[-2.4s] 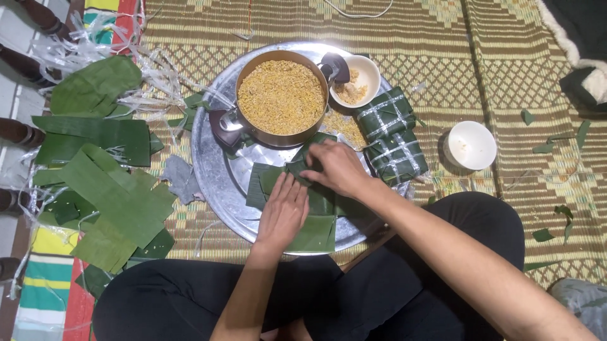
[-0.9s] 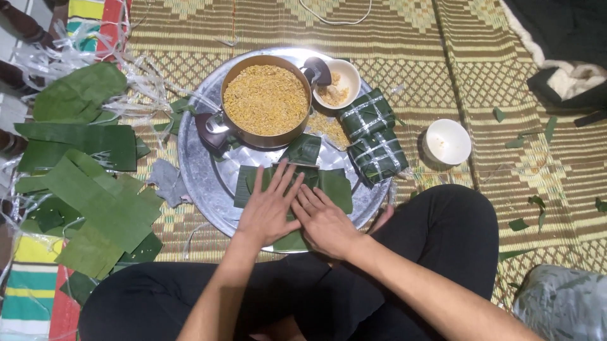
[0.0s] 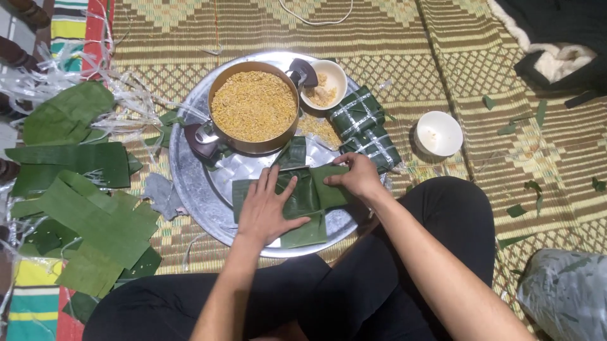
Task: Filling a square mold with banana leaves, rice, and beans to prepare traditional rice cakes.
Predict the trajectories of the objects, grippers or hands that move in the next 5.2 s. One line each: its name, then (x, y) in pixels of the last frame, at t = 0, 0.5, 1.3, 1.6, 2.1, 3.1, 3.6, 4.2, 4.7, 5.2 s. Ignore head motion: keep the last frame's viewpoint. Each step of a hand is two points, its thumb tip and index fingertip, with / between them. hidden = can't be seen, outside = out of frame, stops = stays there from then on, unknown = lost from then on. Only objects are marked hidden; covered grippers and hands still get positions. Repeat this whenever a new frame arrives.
left hand: (311, 220)/(294, 181) (325, 199)/(292, 186) (311, 203)/(304, 188) (309, 213)/(294, 180) (301, 205)/(302, 182) (278, 192)/(268, 176) (283, 188)/(258, 182) (281, 197)/(271, 195) (265, 199)/(261, 185) (300, 195)/(287, 169)
right hand: (324, 183)/(335, 166) (320, 182)/(303, 182) (313, 180)/(311, 179) (311, 200)/(306, 188) (306, 205)/(305, 191) (310, 200)/(322, 183) (311, 180)/(309, 161) (309, 182)/(307, 161) (309, 181)/(307, 160) (305, 186)/(302, 165)

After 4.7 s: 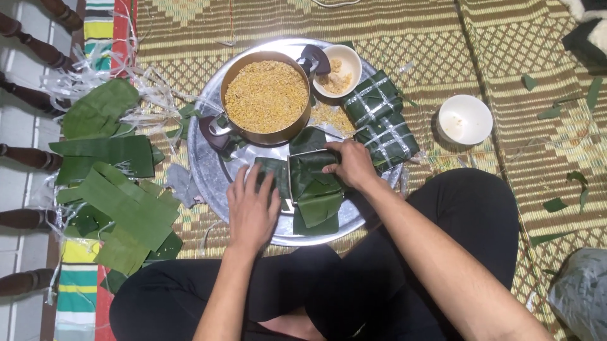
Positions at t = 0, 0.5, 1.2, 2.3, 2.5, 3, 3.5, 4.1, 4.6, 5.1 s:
left hand: (277, 189)/(274, 175) (314, 186)/(302, 159) (332, 199)/(320, 170) (339, 210)/(323, 172) (339, 207)/(326, 166) (343, 206)/(336, 168) (332, 209)/(326, 185) (297, 198)/(294, 174) (315, 189)/(313, 189) (312, 187)/(305, 188)
right hand: (325, 171)/(324, 149) (321, 176)/(320, 155) (334, 168)/(344, 148) (318, 187)/(325, 174) (337, 174)/(335, 169) (337, 180)/(342, 166) (329, 194)/(333, 175) (327, 206)/(314, 173) (325, 192)/(314, 175) (317, 181)/(319, 174)

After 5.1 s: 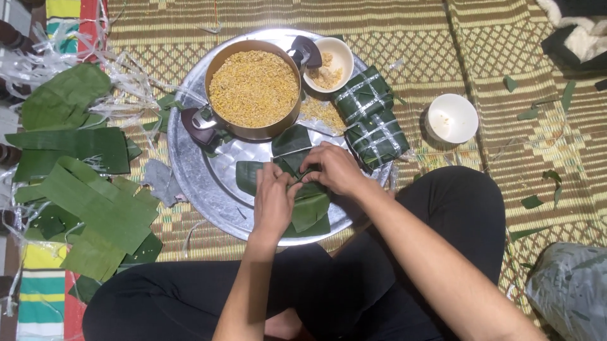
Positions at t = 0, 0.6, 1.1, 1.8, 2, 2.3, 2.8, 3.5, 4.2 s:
left hand: (299, 187)/(292, 187) (297, 181)/(293, 170) (321, 214)/(302, 190) (304, 193)/(304, 196) (303, 193)/(304, 192) (298, 192)/(300, 188) (300, 194)/(296, 193) (303, 206)/(308, 192) (295, 187)/(294, 186)
right hand: (304, 180)/(305, 172) (323, 195)/(330, 174) (321, 181)/(321, 174) (309, 186)/(311, 187) (314, 197)/(309, 193) (314, 201)/(309, 191) (311, 196)/(308, 193) (315, 200)/(310, 200) (307, 184)/(307, 180)

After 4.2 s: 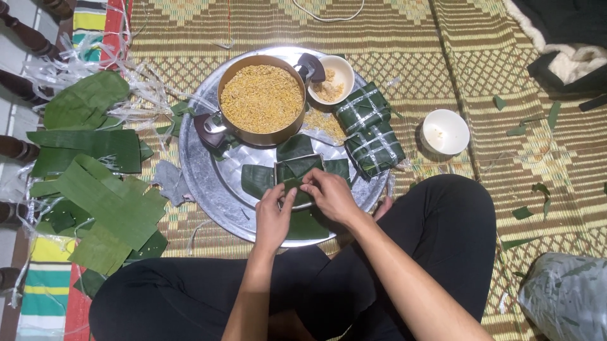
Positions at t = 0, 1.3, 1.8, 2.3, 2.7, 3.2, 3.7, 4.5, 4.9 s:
square mold with banana-leaf wrapped rice cake: (301, 183) (297, 181) (298, 186) (296, 185) (293, 182) (291, 178) (289, 176) (286, 176) (277, 174)
left hand: (294, 191)/(292, 190) (291, 177)/(287, 180) (323, 196)/(307, 169) (326, 203)/(308, 168) (321, 197)/(301, 165) (317, 192)/(301, 161) (311, 192)/(298, 160) (300, 182)/(285, 154) (287, 183)/(280, 164)
right hand: (305, 189)/(305, 186) (304, 194)/(308, 187) (316, 196)/(328, 188) (329, 191)/(330, 205) (336, 183)/(331, 200) (314, 167)/(312, 184) (316, 165)/(309, 171) (306, 160)/(298, 167) (225, 188)/(266, 153)

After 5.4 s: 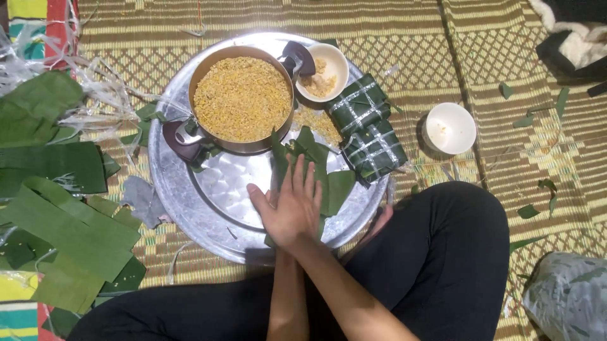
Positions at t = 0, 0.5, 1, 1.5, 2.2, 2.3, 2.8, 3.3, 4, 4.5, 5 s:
square mold with banana-leaf wrapped rice cake: (303, 184) (298, 191) (303, 189) (300, 192) (299, 190) (299, 191) (294, 195) (272, 193) stops
left hand: (272, 210)/(268, 195) (280, 207)/(278, 199) (272, 210)/(275, 207) (268, 197)/(266, 194) (272, 173)/(268, 176) (273, 173)/(267, 175) (266, 191)/(260, 197) (247, 191)/(238, 197) (256, 197)/(244, 200) (240, 198)/(234, 204) (244, 199)/(235, 201)
right hand: (249, 187)/(290, 158) (250, 195)/(281, 171) (256, 195)/(288, 165) (282, 202)/(287, 187) (285, 168)/(285, 168) (284, 168)/(284, 168) (303, 168)/(305, 164) (276, 174)/(275, 162) (251, 189)/(253, 185) (256, 182)/(244, 170) (248, 193)/(252, 177)

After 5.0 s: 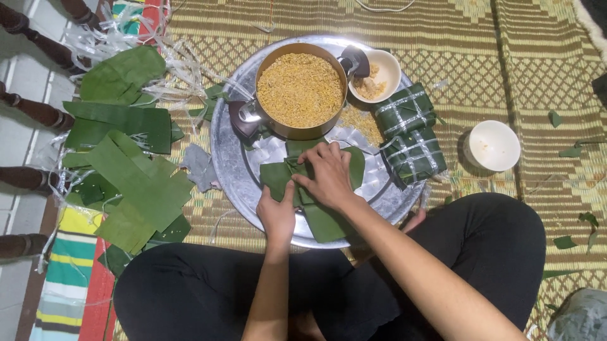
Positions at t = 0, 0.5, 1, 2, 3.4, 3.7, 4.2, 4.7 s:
left hand: (292, 182)/(282, 184) (294, 182)/(284, 177) (295, 182)/(297, 186) (314, 195)/(296, 173) (315, 194)/(304, 175) (312, 193)/(304, 178) (315, 187)/(301, 170) (334, 201)/(317, 175)
right hand: (296, 178)/(302, 164) (301, 178)/(308, 164) (299, 167)/(309, 168) (327, 172)/(317, 162) (319, 186)/(314, 164) (306, 179)/(313, 172) (308, 173)/(305, 159) (337, 166)/(334, 141)

